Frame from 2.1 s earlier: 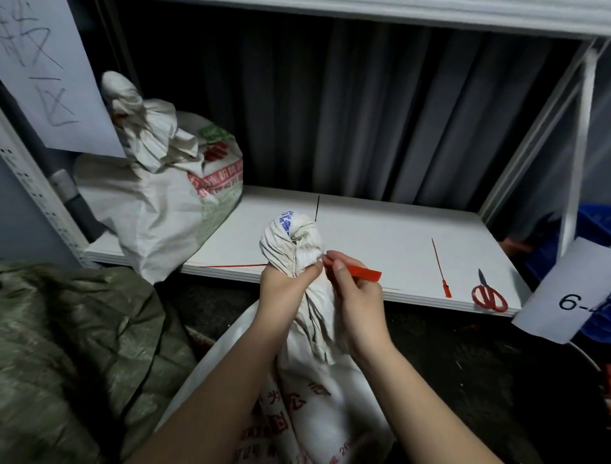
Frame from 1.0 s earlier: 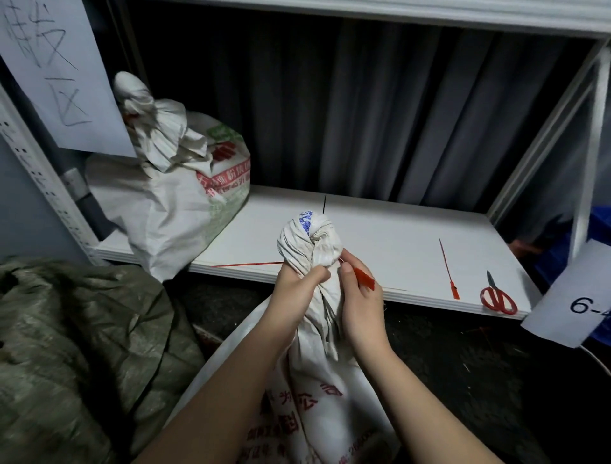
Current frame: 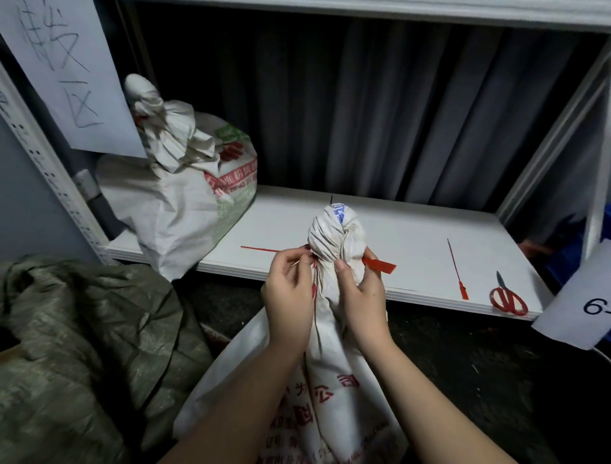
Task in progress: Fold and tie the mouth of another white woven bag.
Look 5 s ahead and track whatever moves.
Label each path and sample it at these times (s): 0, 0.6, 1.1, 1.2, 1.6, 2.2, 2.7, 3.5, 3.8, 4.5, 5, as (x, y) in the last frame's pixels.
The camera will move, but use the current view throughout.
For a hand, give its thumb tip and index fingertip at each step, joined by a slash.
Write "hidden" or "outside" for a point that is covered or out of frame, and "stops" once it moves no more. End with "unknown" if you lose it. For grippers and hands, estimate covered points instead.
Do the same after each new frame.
red zip tie: (369, 262) (372, 261) (373, 260) (370, 260) (366, 260) (358, 260) (362, 255) (356, 256) stops
left hand: (300, 259)/(306, 253) (317, 260)/(315, 248) (323, 261)/(326, 259) (329, 260)/(331, 262) (340, 265)/(342, 262) (341, 260)/(337, 274) (332, 259)/(337, 269) (336, 264)/(330, 266) stops
right hand: (338, 257)/(347, 242) (338, 252)/(341, 246) (340, 254)/(341, 244) (341, 256)/(340, 246) (345, 265)/(341, 263) (343, 256)/(339, 248) (363, 254)/(356, 249) (374, 255)/(360, 249) stops

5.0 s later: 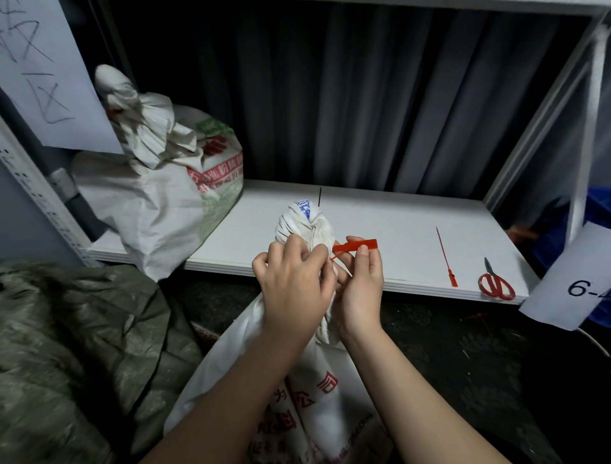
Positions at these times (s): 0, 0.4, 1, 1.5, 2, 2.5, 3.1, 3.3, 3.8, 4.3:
red zip tie: (343, 248) (344, 247) (344, 247) (344, 245) (329, 248) (335, 254) (337, 258) (335, 261) stops
left hand: (324, 260)/(317, 263) (325, 262)/(319, 265) (324, 262)/(319, 267) (328, 262)/(322, 267) (318, 255)/(312, 262) (312, 263)/(311, 262) (304, 274)/(307, 271) (302, 280)/(307, 274) (309, 276)/(312, 274) (312, 263)/(306, 265)
right hand: (358, 244)/(344, 241) (359, 244)/(345, 241) (358, 244)/(343, 242) (359, 243)/(343, 240) (354, 248)/(330, 236) (335, 253)/(331, 250) (341, 253)/(335, 253) (344, 252)/(334, 256) (329, 258)/(325, 263) (340, 255)/(328, 260)

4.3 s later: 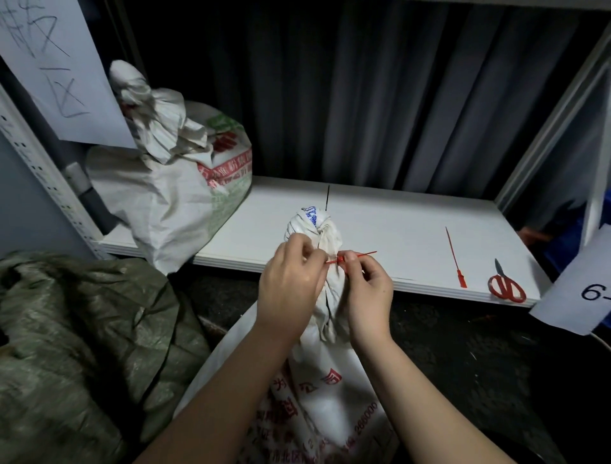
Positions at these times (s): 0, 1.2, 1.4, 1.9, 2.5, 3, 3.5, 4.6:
red zip tie: (341, 258) (336, 259) (332, 261) (320, 256) stops
left hand: (321, 260)/(316, 262) (333, 280)/(323, 260) (345, 276)/(324, 271) (318, 258)/(314, 272) (312, 256)/(306, 265) (315, 257)/(310, 260) (317, 257)/(306, 273) (322, 257)/(310, 269)
right hand: (349, 252)/(338, 257) (342, 254)/(337, 262) (342, 255)/(337, 262) (331, 256)/(329, 255) (338, 252)/(342, 258) (328, 255)/(327, 256) (333, 256)/(335, 260) (334, 254)/(335, 257)

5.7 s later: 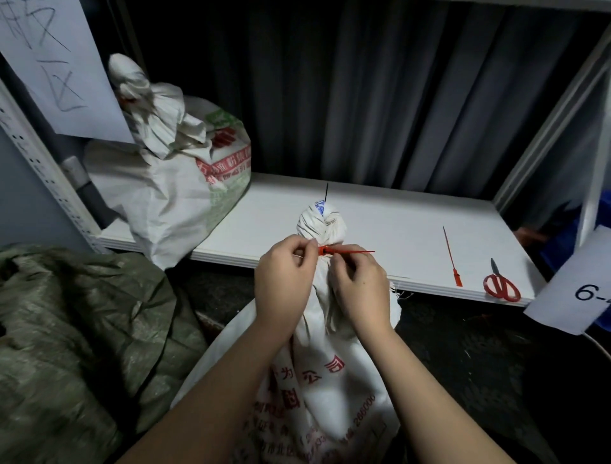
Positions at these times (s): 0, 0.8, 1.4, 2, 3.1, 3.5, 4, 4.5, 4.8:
white woven bag with red print: (313, 359) (316, 352) (275, 332) (283, 331) (309, 382) (308, 389) stops
red zip tie: (327, 250) (350, 251) (349, 252) (351, 252) (261, 302) (262, 316) (265, 336) (257, 329) (259, 325)
red-handled scissors: (499, 283) (499, 283) (500, 279) (488, 275) (371, 347) (346, 360) (333, 349) (321, 339) (325, 332)
left hand: (312, 238)/(314, 252) (386, 256)/(392, 264) (394, 259)/(397, 265) (392, 265)/(399, 273) (279, 335)/(285, 341) (284, 351)/(291, 360) (282, 384)/(295, 403) (270, 373)/(281, 390) (271, 371)/(282, 387)
right hand: (336, 254)/(328, 250) (443, 279)/(438, 273) (494, 298)/(497, 286) (480, 290)/(484, 295) (316, 345)/(354, 355) (306, 347)/(355, 366) (299, 341)/(337, 356) (293, 344)/(330, 346) (294, 339)/(331, 342)

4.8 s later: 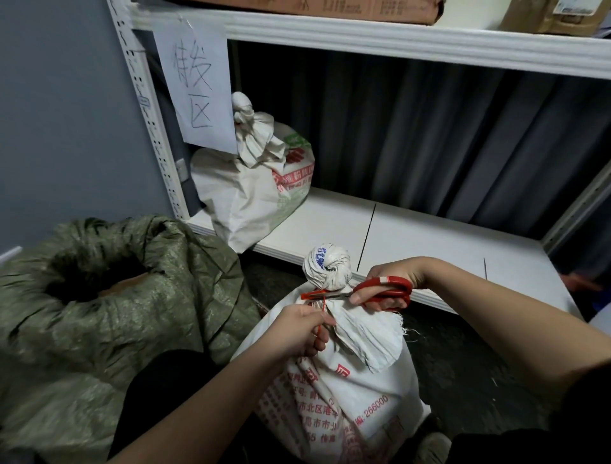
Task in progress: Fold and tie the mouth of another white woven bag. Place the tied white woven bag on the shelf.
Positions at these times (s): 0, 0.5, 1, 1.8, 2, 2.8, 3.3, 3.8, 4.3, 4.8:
white woven bag with red print: (334, 375) (318, 295) stops
red zip tie: (316, 295) (331, 270) stops
red-handled scissors: (370, 291) (373, 279) (420, 286) outside outside (606, 325) (523, 289) (517, 312) (520, 303) (516, 309)
left hand: (328, 317)/(336, 325) (329, 315)/(335, 320) (395, 288)/(397, 289) outside outside (604, 341)/(597, 355) (512, 294)/(508, 298) (482, 312)/(482, 315) (486, 303)/(489, 306) (468, 254)/(472, 252)
right hand: (345, 301)/(371, 308) (348, 289)/(375, 296) (392, 293)/(396, 299) outside outside (585, 338)/(590, 344) (514, 304)/(525, 313) (521, 320)/(530, 329) (521, 315)/(522, 321) (442, 278)/(438, 283)

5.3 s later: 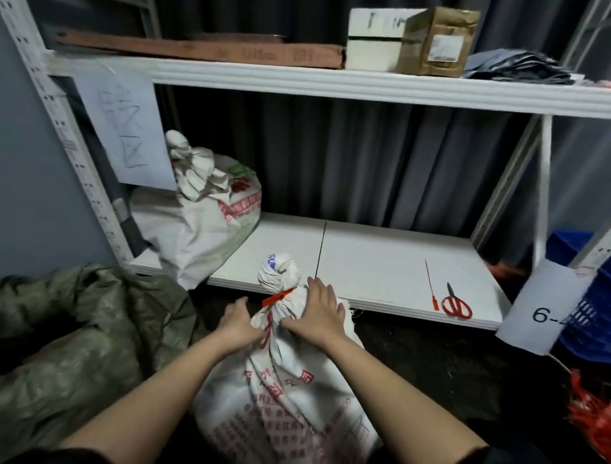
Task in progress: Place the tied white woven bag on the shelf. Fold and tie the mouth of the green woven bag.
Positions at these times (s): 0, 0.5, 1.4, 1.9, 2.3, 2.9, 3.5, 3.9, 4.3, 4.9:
white woven bag with red print: (286, 378) (291, 380) (293, 316) (285, 253) (272, 218) (265, 228) (274, 209) (271, 209) stops
green woven bag: (86, 349) (86, 349) (86, 349) (86, 349) (86, 349) (86, 349) (86, 349) (86, 349) (86, 349) (50, 384)
left hand: (265, 331)/(243, 298) (279, 312)/(275, 314) (257, 339)/(228, 307) (244, 290)/(243, 281) (261, 241)/(248, 235) (269, 264)/(248, 234) (266, 241)/(248, 228) (257, 245)/(247, 230) (218, 238)/(212, 231) (5, 321)/outside
right hand: (281, 319)/(311, 276) (284, 320)/(315, 286) (312, 237)/(320, 223) (273, 157)/(277, 145) (274, 151)/(276, 145) (268, 192)/(274, 175) (270, 231)/(273, 208) (277, 228)/(283, 210) (250, 237)/(250, 241) (100, 317)/(131, 301)

